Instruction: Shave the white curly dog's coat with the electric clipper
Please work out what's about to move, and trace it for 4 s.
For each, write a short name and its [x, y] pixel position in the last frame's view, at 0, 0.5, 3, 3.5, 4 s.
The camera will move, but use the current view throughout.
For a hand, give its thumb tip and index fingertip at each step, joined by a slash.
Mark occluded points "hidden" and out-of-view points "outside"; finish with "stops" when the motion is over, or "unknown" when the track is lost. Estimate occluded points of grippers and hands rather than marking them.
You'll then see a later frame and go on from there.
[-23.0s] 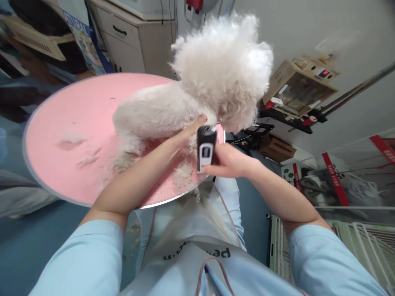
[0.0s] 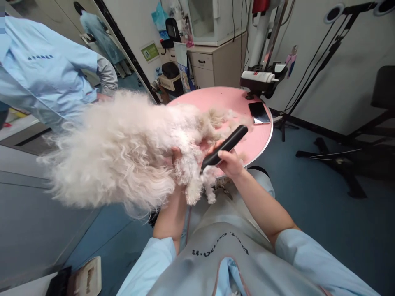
black electric clipper: [225, 147] [205, 151] [198, 144] [216, 134] [218, 138]
white curly dog: hidden [133, 154] hidden [149, 145] hidden
right hand: [214, 155]/[213, 149] [198, 165]/[198, 160] [182, 153]/[187, 143] [194, 141]/[200, 134] [199, 145]/[205, 136]

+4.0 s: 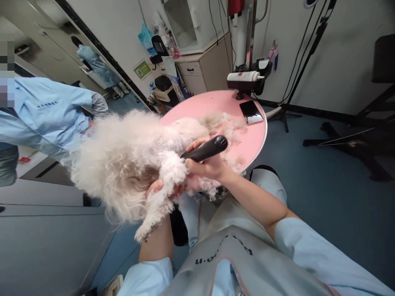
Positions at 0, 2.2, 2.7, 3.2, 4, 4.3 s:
black electric clipper: [206, 150] [194, 210] [177, 194] [177, 173] [176, 130] hidden
white curly dog: hidden hidden [140, 116] outside hidden hidden
right hand: [188, 162]/[193, 150] [181, 223]/[184, 218] [164, 217]/[166, 206] unknown

